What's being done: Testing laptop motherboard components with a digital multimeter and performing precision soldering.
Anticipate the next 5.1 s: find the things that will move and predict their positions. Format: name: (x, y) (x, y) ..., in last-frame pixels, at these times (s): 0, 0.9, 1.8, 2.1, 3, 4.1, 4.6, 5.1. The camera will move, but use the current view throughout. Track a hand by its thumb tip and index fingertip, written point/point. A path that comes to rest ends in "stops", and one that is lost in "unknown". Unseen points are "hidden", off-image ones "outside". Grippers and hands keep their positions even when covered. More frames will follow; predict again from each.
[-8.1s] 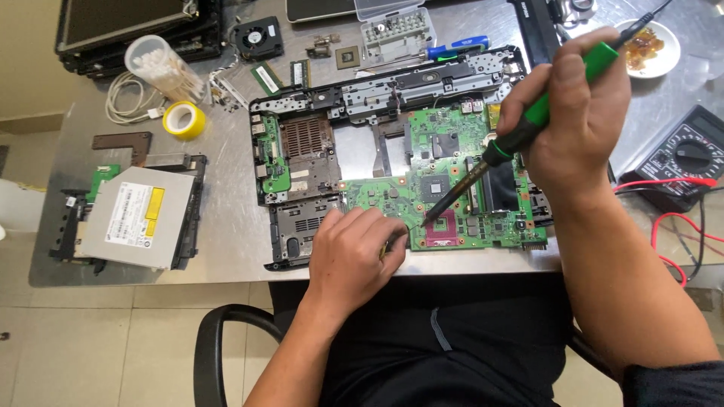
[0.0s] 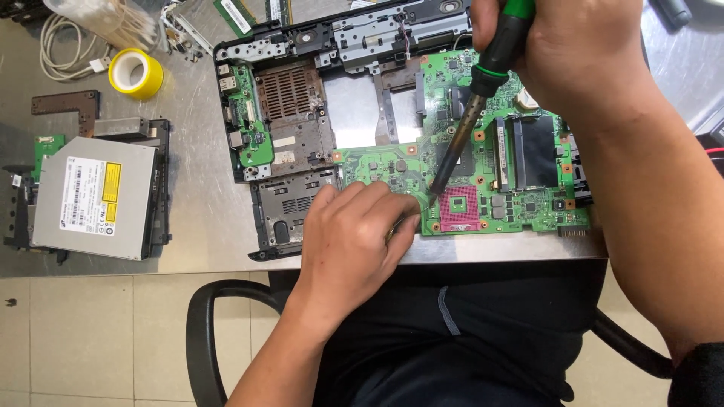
right hand: outside/(486, 44) outside/(489, 29) stops

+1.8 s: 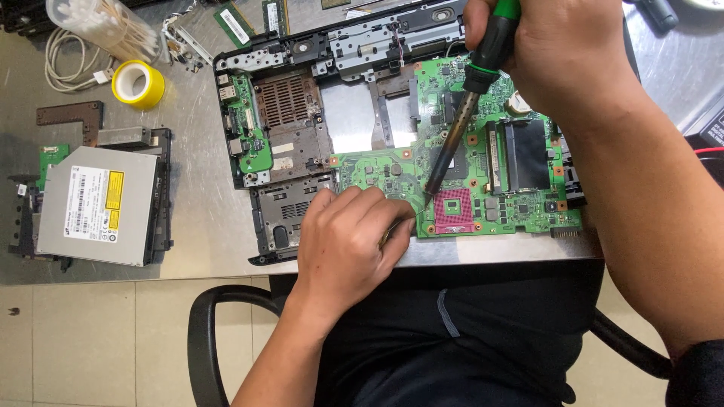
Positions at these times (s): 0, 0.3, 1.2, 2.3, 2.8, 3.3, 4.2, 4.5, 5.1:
left hand: (408, 213)/(403, 217) (408, 213)/(404, 215) (407, 214)/(401, 217) (406, 212)/(400, 218) (407, 215)/(395, 220) stops

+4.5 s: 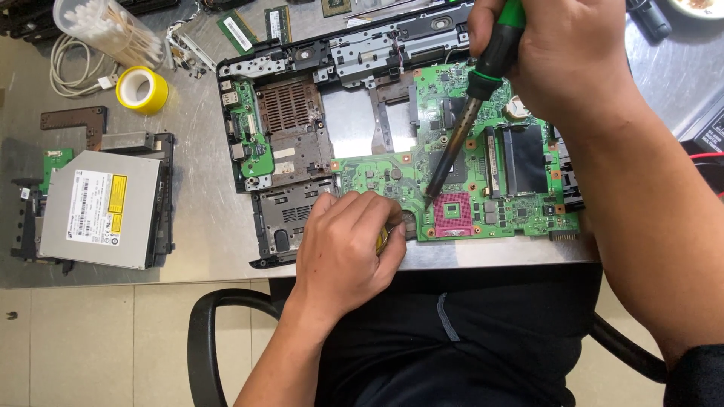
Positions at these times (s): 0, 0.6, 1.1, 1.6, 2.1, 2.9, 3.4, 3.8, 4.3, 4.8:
green and black soldering iron: (491, 68) (488, 71) (490, 67) (490, 66) (484, 66) (485, 63) (477, 67) (482, 65) (475, 70) (481, 65)
right hand: outside/(488, 39) outside/(483, 45) outside/(487, 41) outside/(483, 44) outside/(477, 40) outside/(480, 39) outside/(472, 49) outside/(475, 46) outside/(466, 53) outside/(473, 45)

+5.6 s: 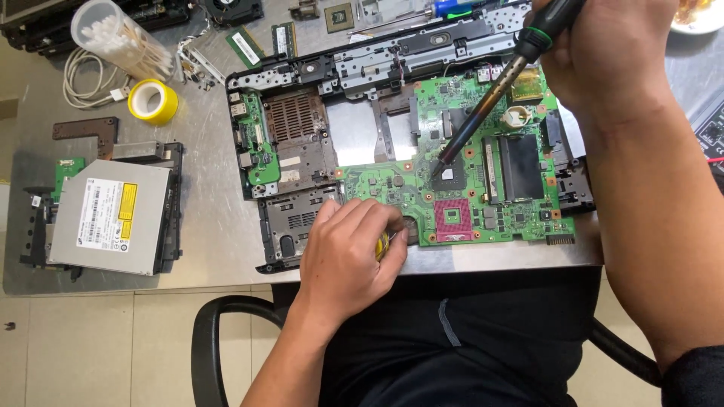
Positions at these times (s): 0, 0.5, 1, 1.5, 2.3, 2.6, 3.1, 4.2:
green and black soldering iron: (541, 32) (567, 17) (587, 44) (523, 89) (505, 97) (503, 96) (500, 96) (484, 90)
yellow spool of solder wire: (382, 244) (319, 209) (342, 146) (355, 169) (361, 174) (361, 175) (368, 182) (368, 186)
left hand: (403, 228)/(395, 231) (362, 208)/(358, 207) (370, 161)/(372, 158) (379, 188)/(378, 179) (387, 195)/(384, 186) (387, 196)/(384, 187) (388, 195)/(384, 191) (382, 202)/(380, 196)
right hand: outside outside (630, 1)/(619, 23) (549, 42)/(525, 58) (535, 111)/(514, 53) (531, 108)/(509, 53) (530, 108)/(508, 53) (500, 5)/(490, 51)

